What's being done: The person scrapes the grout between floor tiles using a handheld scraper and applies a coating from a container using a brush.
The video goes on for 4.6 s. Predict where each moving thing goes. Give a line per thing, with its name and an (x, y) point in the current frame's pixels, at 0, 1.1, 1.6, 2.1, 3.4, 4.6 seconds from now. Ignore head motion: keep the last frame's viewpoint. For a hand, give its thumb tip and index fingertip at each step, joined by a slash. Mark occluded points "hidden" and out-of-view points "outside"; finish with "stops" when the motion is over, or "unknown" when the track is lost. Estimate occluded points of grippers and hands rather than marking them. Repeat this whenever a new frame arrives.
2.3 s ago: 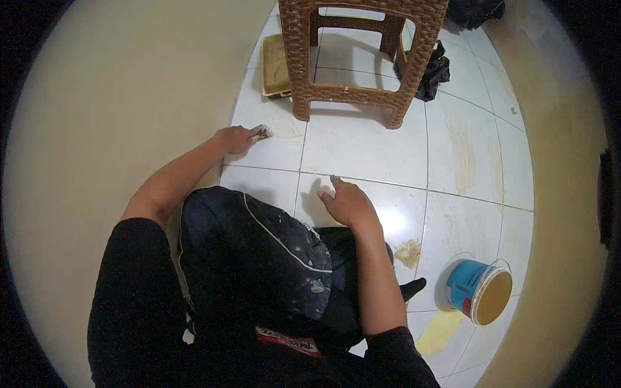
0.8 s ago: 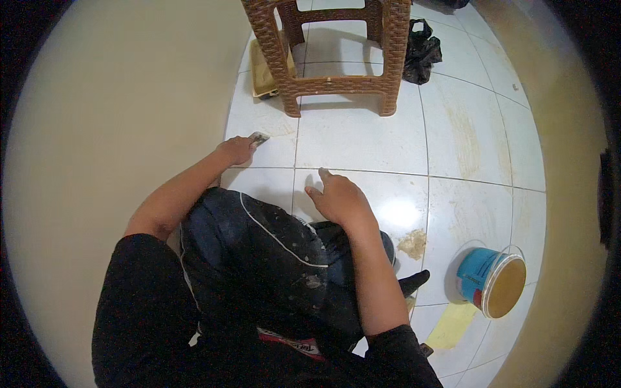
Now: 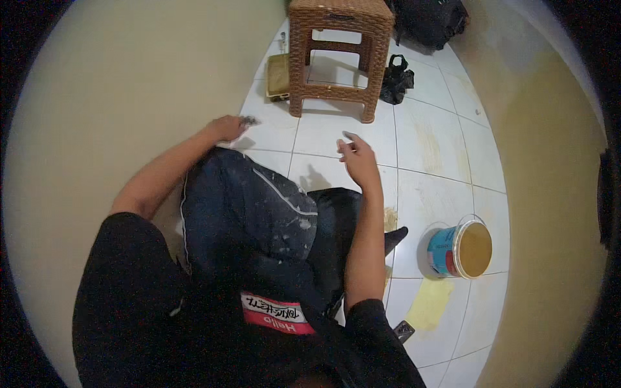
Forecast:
metal scraper with pale handle: (246, 121) hidden (273, 94) (250, 117) (267, 155) (311, 200)
yellowish paint brush: hidden hidden (390, 144) (277, 157) (369, 223) hidden
left hand: (256, 126)/(252, 122) (236, 32)/(218, 40) (272, 97)/(257, 104) (254, 129)/(252, 133) (265, 164)/(256, 164) (309, 212)/(310, 208)
right hand: (346, 145)/(350, 139) (397, 255)/(403, 258) (388, 155)/(387, 159) (282, 163)/(287, 158) (368, 229)/(370, 216) (385, 248)/(401, 231)

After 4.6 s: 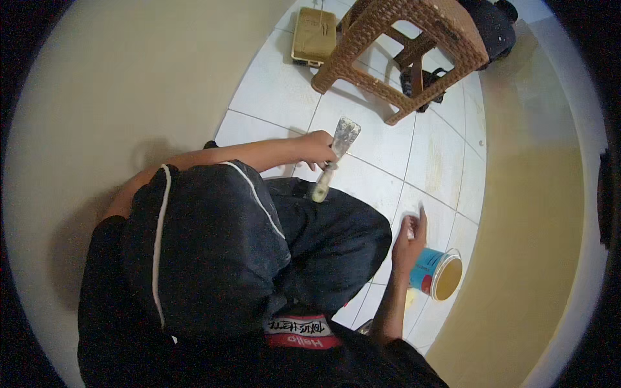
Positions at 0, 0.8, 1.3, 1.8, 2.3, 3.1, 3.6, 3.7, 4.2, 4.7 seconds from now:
metal scraper with pale handle: (338, 150) (309, 139) (305, 131) (309, 131) (312, 131) (310, 130) (310, 127) (320, 122) (317, 128) (313, 131)
left hand: (334, 162)/(332, 158) (280, 125)/(280, 121) (274, 154)/(279, 134) (267, 151)/(271, 129) unknown
right hand: (403, 219)/(418, 208) (313, 155)/(313, 140) (307, 145)/(309, 135) (310, 145)/(312, 133) (315, 145)/(316, 135) (315, 143)/(316, 130) (312, 139)/(315, 138) (314, 136)/(318, 133) (313, 138)/(316, 138) (311, 141)/(318, 133)

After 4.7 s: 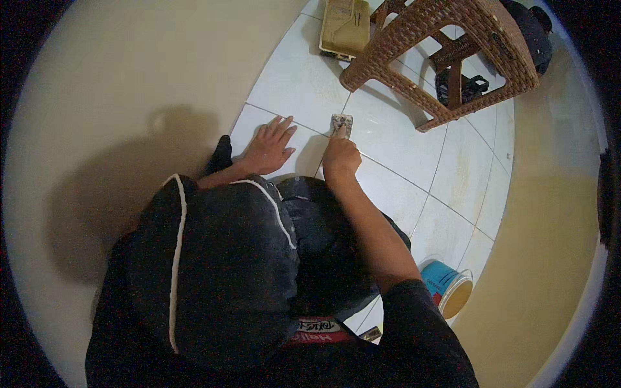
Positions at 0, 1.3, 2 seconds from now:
metal scraper with pale handle: (342, 131) (299, 118) (278, 128)
left hand: (294, 149)/(295, 126) (297, 124)/(292, 117) (283, 122)/(283, 125)
right hand: (339, 141)/(347, 133) (364, 289)/(375, 282) (343, 105)/(346, 94)

